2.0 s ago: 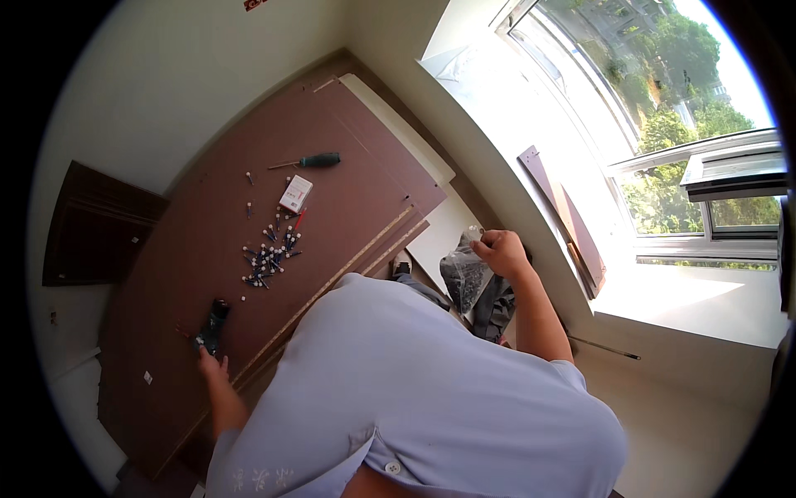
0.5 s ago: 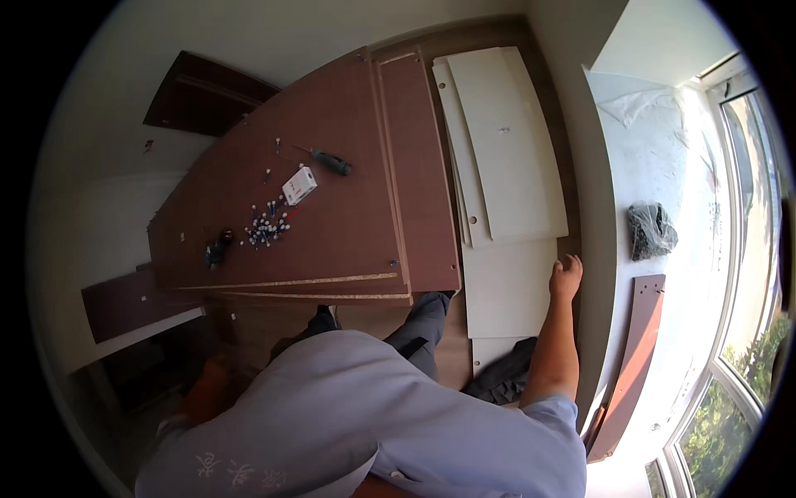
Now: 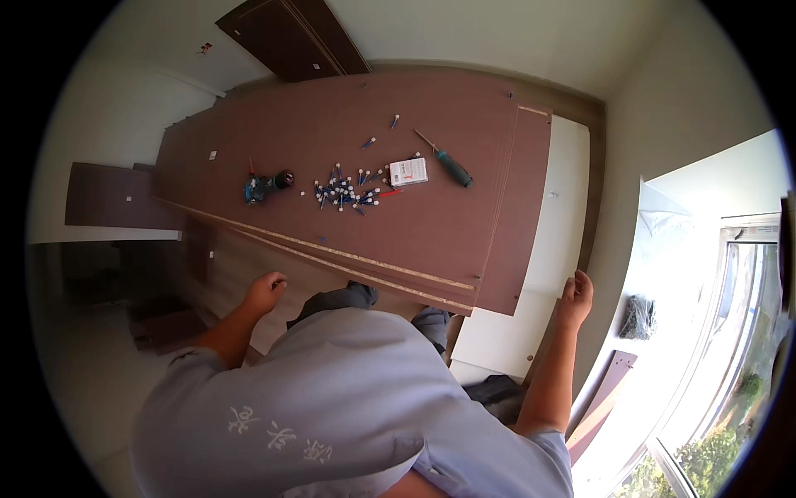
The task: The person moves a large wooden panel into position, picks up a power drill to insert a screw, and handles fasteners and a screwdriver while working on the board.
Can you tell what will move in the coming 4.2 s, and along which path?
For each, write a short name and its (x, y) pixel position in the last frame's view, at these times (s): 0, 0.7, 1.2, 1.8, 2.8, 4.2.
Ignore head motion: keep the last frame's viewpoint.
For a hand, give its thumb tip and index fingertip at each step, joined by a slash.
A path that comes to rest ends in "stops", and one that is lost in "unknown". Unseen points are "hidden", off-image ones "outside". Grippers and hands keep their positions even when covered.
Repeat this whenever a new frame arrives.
teal-handled screwdriver: (446, 162) (446, 162) (446, 162) (429, 183) (412, 208) (511, 244)
pile of blue and white fasteners: (346, 192) (346, 192) (346, 192) (354, 194) (364, 190) (393, 194)
small white box: (407, 172) (446, 190) (670, 237) stops
left hand: (284, 286)/(283, 280) (270, 246)/(274, 243) (313, 227)/(311, 211) (352, 208)/(337, 184) (380, 222)/(373, 175) (395, 219)/(395, 178)
right hand: (569, 280)/(575, 273) (436, 204)/(451, 176) (547, 227)/(576, 214) (441, 205)/(447, 192) (430, 226)/(440, 221) (506, 263)/(514, 271)

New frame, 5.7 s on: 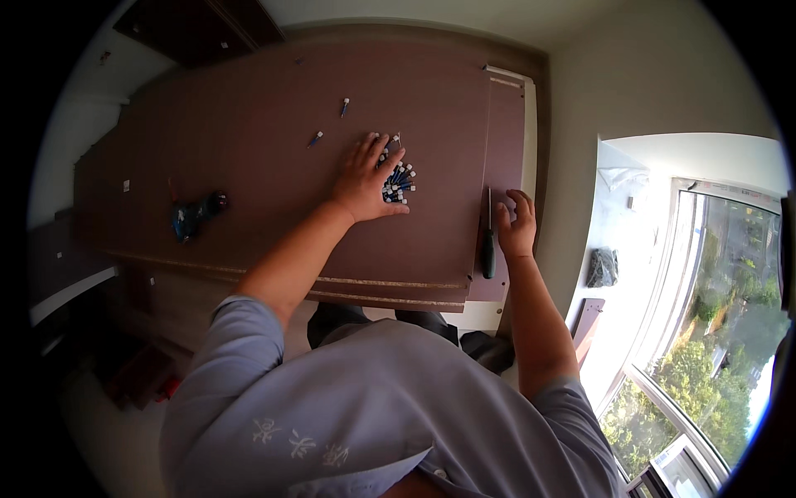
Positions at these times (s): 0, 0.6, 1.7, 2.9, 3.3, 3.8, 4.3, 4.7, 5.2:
teal cordless drill: (195, 214) (195, 214) (195, 214) (195, 214) (195, 214) (195, 214) (197, 208) (213, 203) (381, 339)
pile of blue and white fasteners: (396, 178) (489, 170) (502, 162) (500, 161) (492, 159) (504, 172) stops
left hand: (403, 208)/(403, 150) (490, 185)/(498, 143) (318, 138)/(313, 124) (490, 212)/(491, 204) (395, 278)/(402, 274) (298, 297)/(298, 292) (206, 225)/(188, 203) (208, 217)/(202, 189) (363, 335)/(398, 326)
right hand: (501, 203)/(509, 192) (509, 157)/(518, 139) (519, 153)/(524, 137) (524, 276)/(519, 272) (502, 179)/(510, 172) (505, 221)/(507, 209) (419, 284)/(419, 271) (355, 345)/(361, 330) (384, 365)/(398, 346)

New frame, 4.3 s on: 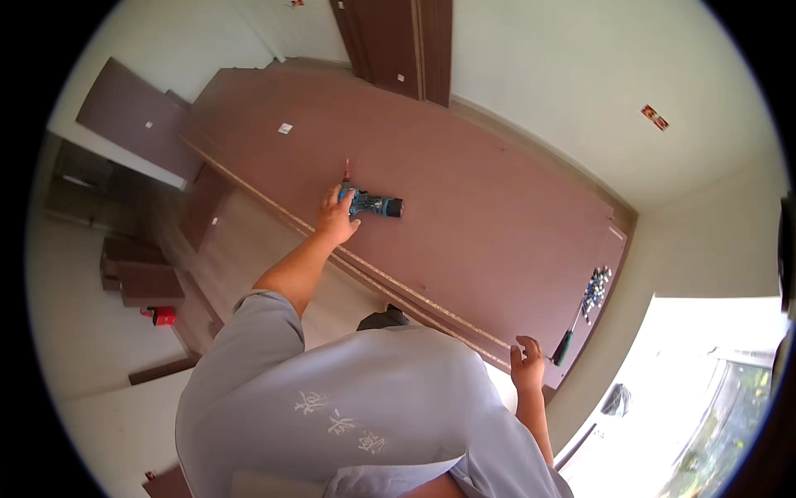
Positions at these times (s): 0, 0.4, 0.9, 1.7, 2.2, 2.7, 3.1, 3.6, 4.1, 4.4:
large brown wooden panel: (379, 181) (379, 181) (379, 181) (379, 181) (379, 181) (379, 181) (379, 181) (329, 145) (306, 129) (315, 137)
teal cordless drill: (366, 202) (375, 208) (491, 371) (501, 393) (495, 384) stops
left hand: (357, 220)/(352, 192) (358, 214)/(368, 190) (472, 366)/(505, 367) (455, 337)/(487, 309) (460, 342)/(484, 310) (459, 348)/(479, 325) (260, 291)/(261, 284) (235, 273)/(235, 272) (235, 190)/(238, 180) (235, 193)/(239, 184)
right hand: (515, 349)/(519, 340) (457, 373)/(465, 364) (469, 397)/(487, 386) (481, 400)/(484, 403) (475, 392)/(480, 392) (437, 391)/(439, 387) (382, 337)/(386, 334) (328, 255)/(330, 240) (315, 246)/(324, 235) (316, 248)/(323, 238)

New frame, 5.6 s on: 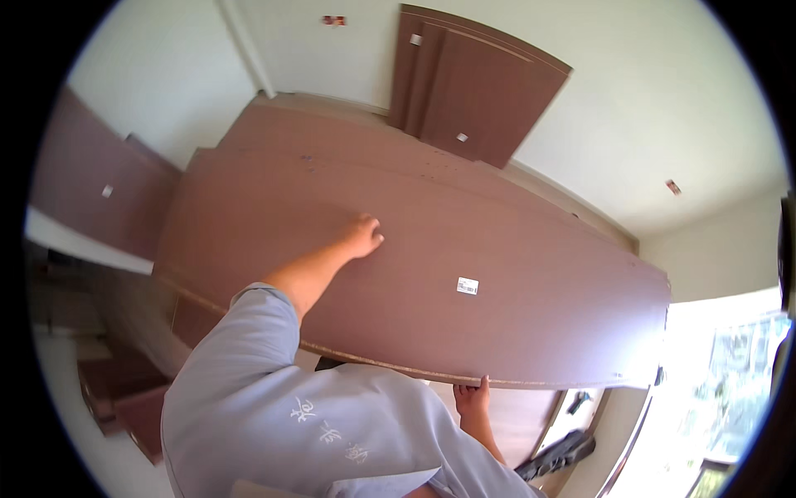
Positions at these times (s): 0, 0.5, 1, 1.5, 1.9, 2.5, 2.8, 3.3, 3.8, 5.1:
large brown wooden panel: (435, 274) (440, 286) (451, 293) (457, 297) (471, 314) (393, 387) (346, 405) (317, 440) (366, 473) outside
left hand: (380, 238)/(376, 225) (373, 188)/(367, 172) (349, 196)/(340, 184) (349, 186)/(333, 190) (335, 179)/(319, 183) (292, 426)/(230, 399) outside/(257, 479) outside outside outside
right hand: (487, 376)/(472, 373) (482, 378)/(470, 380) (467, 400)/(444, 398) (499, 401)/(488, 389) (524, 409)/(510, 399) unknown

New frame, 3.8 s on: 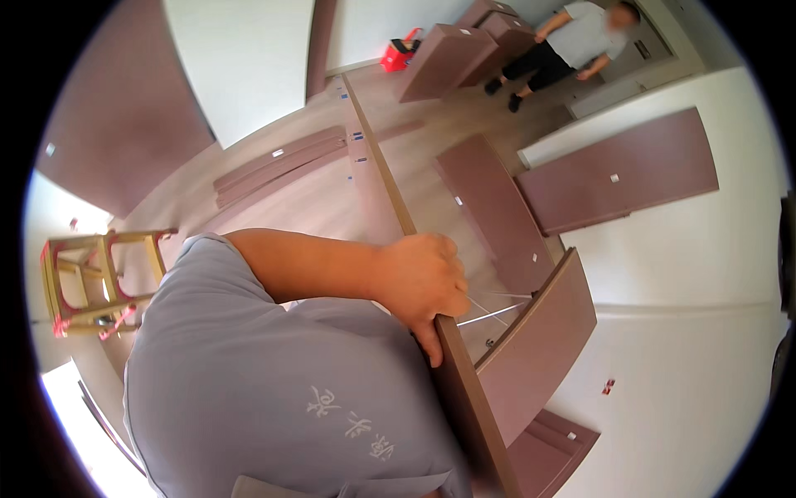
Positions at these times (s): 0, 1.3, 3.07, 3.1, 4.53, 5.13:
large brown wooden panel: (442, 367) (185, 317) (95, 62) (96, 62) hidden hidden
left hand: (433, 356)/(431, 302) (112, 335)/(85, 282) unknown

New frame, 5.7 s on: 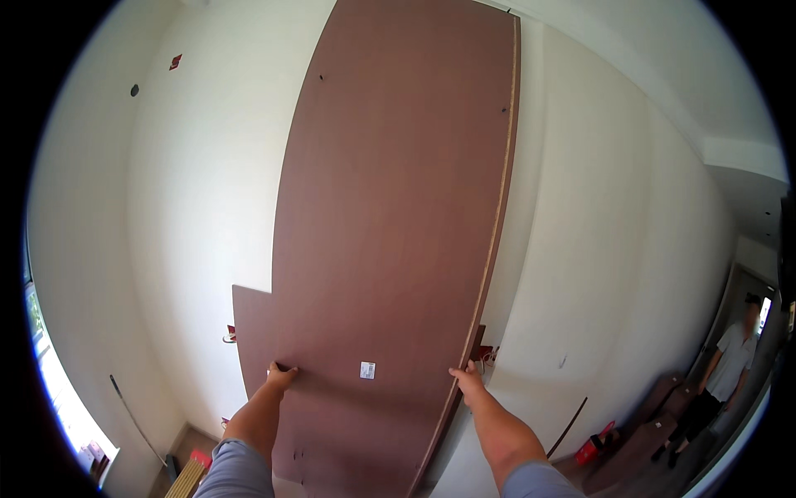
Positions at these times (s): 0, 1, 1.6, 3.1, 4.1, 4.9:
left hand: (297, 369)/(279, 364) (301, 379)/(284, 368) outside unknown
right hand: (449, 371)/(464, 360) (450, 384)/(465, 372) outside unknown

